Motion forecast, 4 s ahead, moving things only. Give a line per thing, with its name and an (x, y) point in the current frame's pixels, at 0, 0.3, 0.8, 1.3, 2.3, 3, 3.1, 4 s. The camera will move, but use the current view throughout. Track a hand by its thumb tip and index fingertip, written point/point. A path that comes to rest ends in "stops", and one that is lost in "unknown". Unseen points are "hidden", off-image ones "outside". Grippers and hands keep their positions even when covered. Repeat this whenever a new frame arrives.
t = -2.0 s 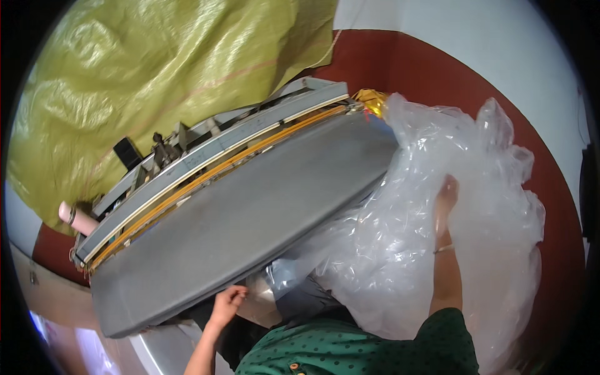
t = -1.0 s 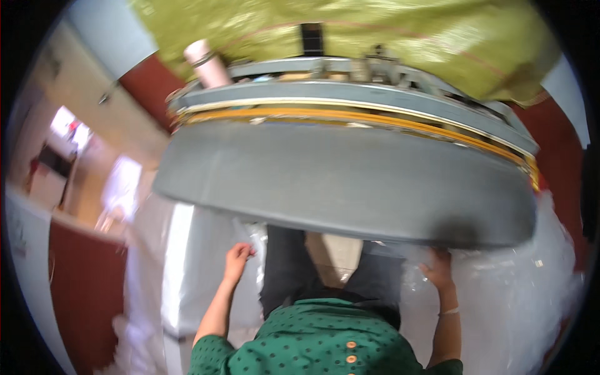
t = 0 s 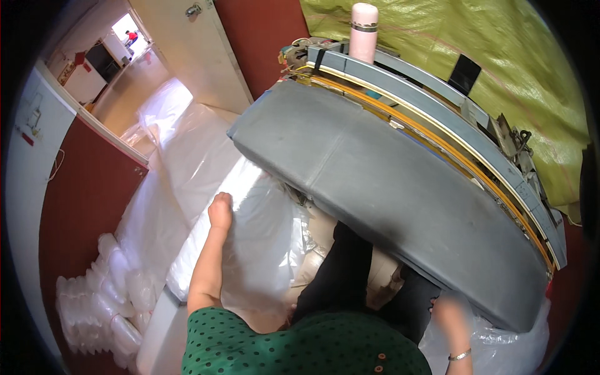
clear plastic sheet: (251, 234) (248, 237) (243, 234) (283, 286) (447, 312) (432, 248) (435, 250) (436, 252)
left hand: (226, 201)/(228, 197) (229, 197)/(233, 179) (183, 231)/(182, 229) (375, 300)/(380, 304) (277, 199)/(293, 190) (307, 123)/(298, 103) (312, 124)/(301, 108) (261, 103)/(252, 96)
right hand: (432, 310)/(435, 302) (414, 294)/(415, 285) (416, 298)/(417, 288) (357, 302)/(358, 275) unknown

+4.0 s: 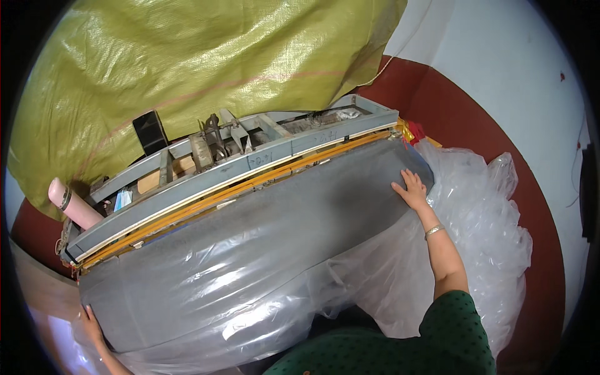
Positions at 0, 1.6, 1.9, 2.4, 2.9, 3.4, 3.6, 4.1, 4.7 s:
clear plastic sheet: (253, 286) (191, 350) (191, 350) (191, 350) (191, 350) (191, 350) (284, 246) (264, 249) (249, 274)
large clear plastic sheet: hidden outside hidden outside (395, 302) (307, 291) (324, 280) (319, 273) (265, 329)
right hand: (394, 186)/(405, 171) (363, 131)/(360, 122) (219, 368)/(182, 354) outside (486, 152)/(485, 147) (400, 193)/(396, 179) (394, 173)/(402, 164) (383, 161)/(391, 157) (387, 155)/(393, 156)

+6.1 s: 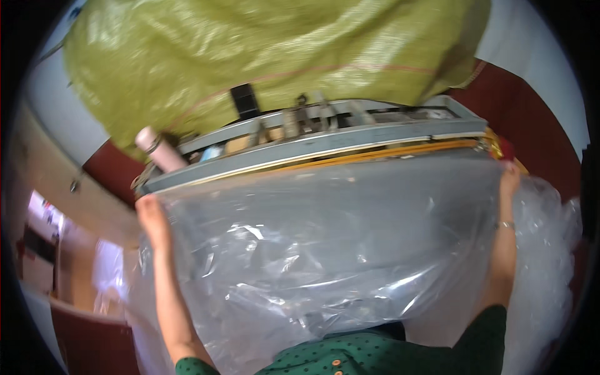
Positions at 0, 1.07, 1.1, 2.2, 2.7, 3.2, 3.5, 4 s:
clear plastic sheet: (323, 239) (329, 246) (329, 249) (327, 279) (326, 287) (342, 255) (370, 246) (375, 246)
large clear plastic sheet: (295, 291) (308, 274) (308, 279) (292, 324) (304, 314) (381, 287) (392, 288) (419, 284)
left hand: (152, 197)/(157, 201) (169, 202)/(169, 202) (168, 203)/(167, 203) (239, 327)/(237, 323) (105, 244)/(98, 242) (154, 223)/(147, 219) (400, 236)/(403, 232) (469, 220)/(467, 213)
right hand: (509, 163)/(509, 165) (479, 146)/(479, 147) (477, 145)/(476, 147) (427, 179)/(431, 181) (524, 187)/(526, 187) (502, 178)/(505, 181) (503, 174)/(503, 177) (501, 173)/(501, 175)

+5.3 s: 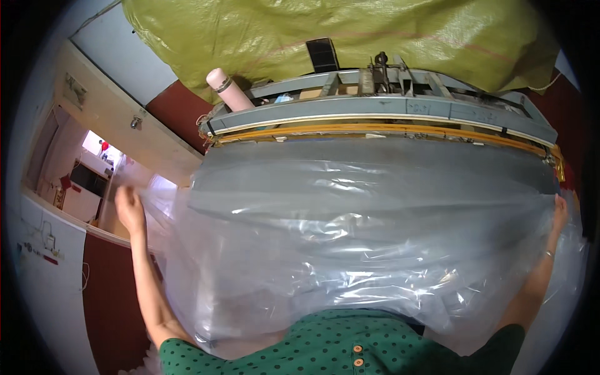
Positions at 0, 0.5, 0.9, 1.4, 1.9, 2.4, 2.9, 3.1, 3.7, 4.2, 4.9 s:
clear plastic sheet: (352, 239) (358, 229) (362, 234) (385, 204) (383, 193) (368, 211) (322, 231) (335, 238) (363, 274) (364, 236) (414, 229)
large clear plastic sheet: (337, 277) (347, 268) (353, 273) (377, 253) (375, 240) (358, 258) (334, 271) (352, 272) (391, 291) (377, 275) (439, 275)
left hand: (153, 207)/(152, 206) (257, 186)/(253, 170) (255, 160)/(253, 159) (225, 151)/(226, 155) (231, 138)/(230, 143) (226, 145)/(225, 145) (189, 185)/(189, 187) (220, 233)/(218, 236) (211, 233)/(212, 232) (206, 181)/(196, 172) (472, 237)/(471, 226)
right hand: (558, 194)/(557, 196) (559, 198)/(559, 200) (571, 208)/(570, 209) (544, 162)/(543, 165) (546, 160)/(547, 162) (536, 122)/(539, 122) (273, 169)/(280, 163) (368, 155)/(372, 154) unknown

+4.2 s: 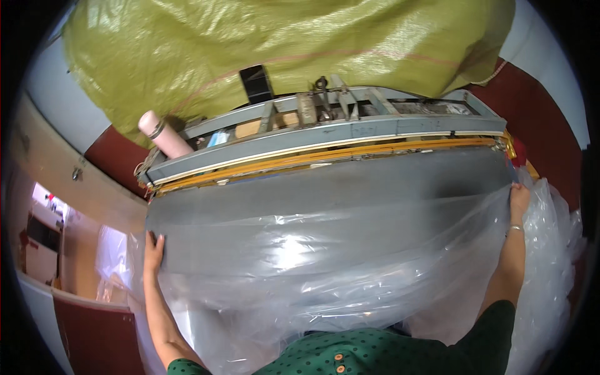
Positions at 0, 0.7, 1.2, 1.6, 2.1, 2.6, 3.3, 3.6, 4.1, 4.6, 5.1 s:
clear plastic sheet: (328, 267) (376, 246) (357, 262) (327, 259) (327, 263) (342, 244) (342, 226) (342, 234) (354, 268) (345, 288) (319, 299)
large clear plastic sheet: (352, 300) (411, 281) (385, 295) (344, 294) (343, 297) (362, 292) (356, 277) (356, 286) (385, 293) (372, 316) (347, 320)
left hand: (156, 234)/(144, 225) (437, 243)/(433, 233) (272, 300)/(277, 296) (221, 271)/(216, 250) (231, 228)/(225, 221) (172, 197)/(175, 200) (175, 187)/(175, 190) (176, 191)/(177, 193) (265, 211)/(265, 216) (281, 240)/(273, 240) (271, 242)/(262, 240)
right hand: (516, 183)/(518, 185) (509, 181)/(511, 183) (509, 180)/(512, 183) (512, 178)/(514, 181) (513, 177)/(515, 180) (514, 157)/(514, 157) (482, 142)/(484, 146) (482, 144)/(485, 146) (523, 262)/(525, 261) (381, 212)/(379, 191) (287, 236)/(281, 235)

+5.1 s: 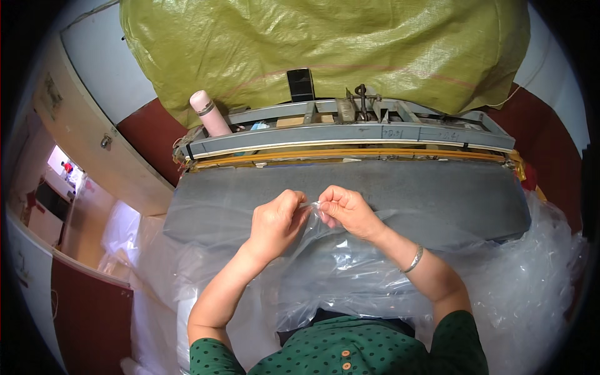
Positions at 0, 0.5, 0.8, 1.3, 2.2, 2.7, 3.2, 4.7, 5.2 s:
clear plastic sheet: (342, 267) (342, 228) (340, 250) (386, 230) (396, 238) (359, 239) (347, 239) (371, 218) (367, 220)
large clear plastic sheet: (366, 291) (358, 277) (366, 281) (397, 278) (426, 278) (362, 275) (355, 279) (372, 261) (364, 263)
left hand: (307, 209)/(300, 204) (283, 226)/(273, 204) (252, 285)/(247, 277) (226, 177)/(221, 171) (407, 297)/(413, 287) (107, 226)/(109, 221) (245, 206)/(242, 190) (227, 159)/(228, 165) (227, 161)/(224, 162)
right hand: (321, 206)/(316, 205) (416, 158)/(412, 158) (520, 192)/(520, 193) (518, 192)/(517, 193) (512, 186)/(510, 193) (514, 186)/(512, 192) (520, 192)/(519, 196) (494, 157)/(495, 163) (506, 167)/(507, 167)

